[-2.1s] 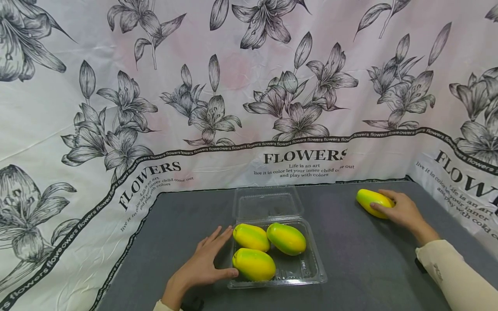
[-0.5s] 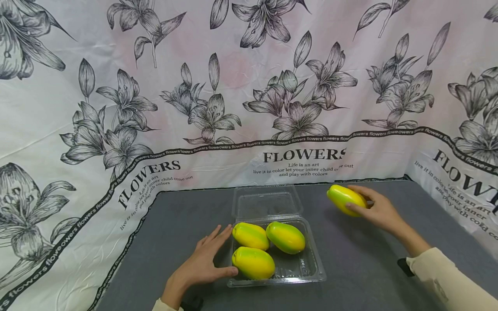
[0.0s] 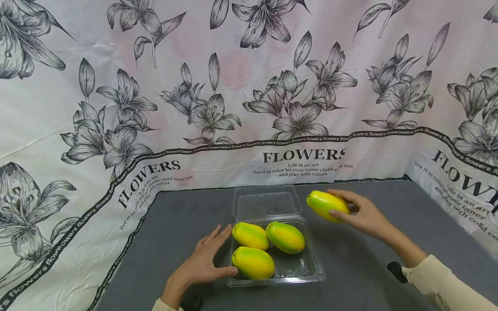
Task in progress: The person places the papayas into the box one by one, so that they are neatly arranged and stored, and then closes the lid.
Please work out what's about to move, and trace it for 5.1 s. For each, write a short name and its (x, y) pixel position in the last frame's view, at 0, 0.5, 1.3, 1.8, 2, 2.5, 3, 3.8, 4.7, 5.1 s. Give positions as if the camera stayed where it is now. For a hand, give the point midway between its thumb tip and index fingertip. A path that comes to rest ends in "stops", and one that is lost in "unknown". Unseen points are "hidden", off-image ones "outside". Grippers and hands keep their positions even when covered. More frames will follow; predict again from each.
yellow-green papaya: (328, 206) (308, 224) (292, 255) (290, 260) stops
right hand: (331, 200) (312, 220) (297, 250) (294, 256) (294, 256) (294, 255) (304, 224) (306, 202) (302, 194) (306, 186)

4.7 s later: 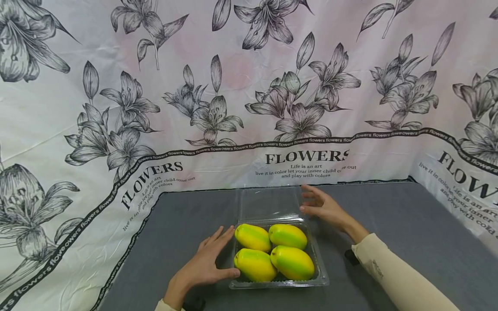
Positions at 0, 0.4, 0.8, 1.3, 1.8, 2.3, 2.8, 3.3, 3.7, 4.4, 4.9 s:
right hand: (304, 196) (308, 188) (311, 185) (313, 192) (318, 204) (322, 221) (322, 235) (321, 242) (319, 241) (320, 236) (318, 244)

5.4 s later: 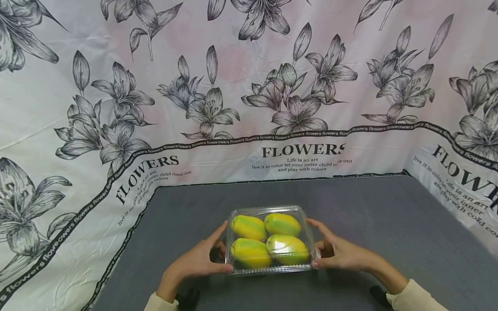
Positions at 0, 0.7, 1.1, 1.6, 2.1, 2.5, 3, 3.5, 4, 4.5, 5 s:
yellow-green papaya: (288, 250) (288, 250) (288, 248) (286, 246) (286, 240) stops
clear plastic clamshell box: (271, 240) (271, 239) (272, 237) (270, 235) (271, 231) stops
left hand: (234, 240) (234, 238) (235, 238) (234, 236) (237, 245) (237, 251) stops
right hand: (312, 239) (313, 238) (313, 236) (314, 236) (313, 247) (313, 247) (313, 247) (313, 246) (313, 248) stops

